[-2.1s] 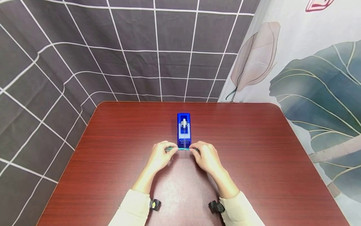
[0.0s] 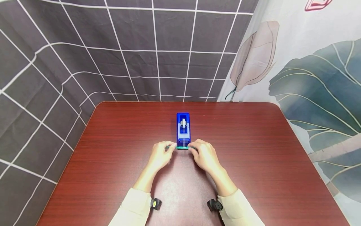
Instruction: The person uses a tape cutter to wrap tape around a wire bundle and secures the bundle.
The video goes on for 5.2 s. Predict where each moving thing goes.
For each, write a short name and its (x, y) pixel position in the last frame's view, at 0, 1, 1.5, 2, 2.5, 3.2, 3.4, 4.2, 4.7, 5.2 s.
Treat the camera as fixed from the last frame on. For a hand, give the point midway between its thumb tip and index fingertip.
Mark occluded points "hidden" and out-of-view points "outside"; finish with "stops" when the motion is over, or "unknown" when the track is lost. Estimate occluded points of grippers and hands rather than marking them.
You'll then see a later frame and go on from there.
left hand: (178, 145) (179, 147) (179, 147) (179, 145) (177, 143) (178, 144) (177, 142) (177, 143) (177, 144) (181, 138)

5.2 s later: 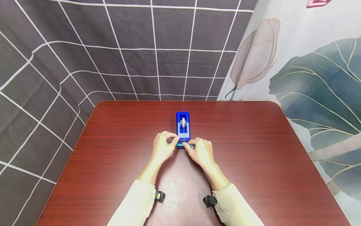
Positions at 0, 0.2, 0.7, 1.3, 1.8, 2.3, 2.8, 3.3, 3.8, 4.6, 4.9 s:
left hand: (180, 137) (183, 136) (185, 136) (185, 136) (186, 136) (182, 135) (180, 138) (184, 145) stops

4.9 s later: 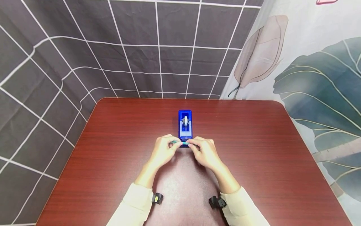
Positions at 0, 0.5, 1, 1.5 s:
teal wire bundle: (184, 143) (184, 144) (184, 145) (184, 151)
left hand: (184, 144) (184, 144) (182, 145) (180, 152)

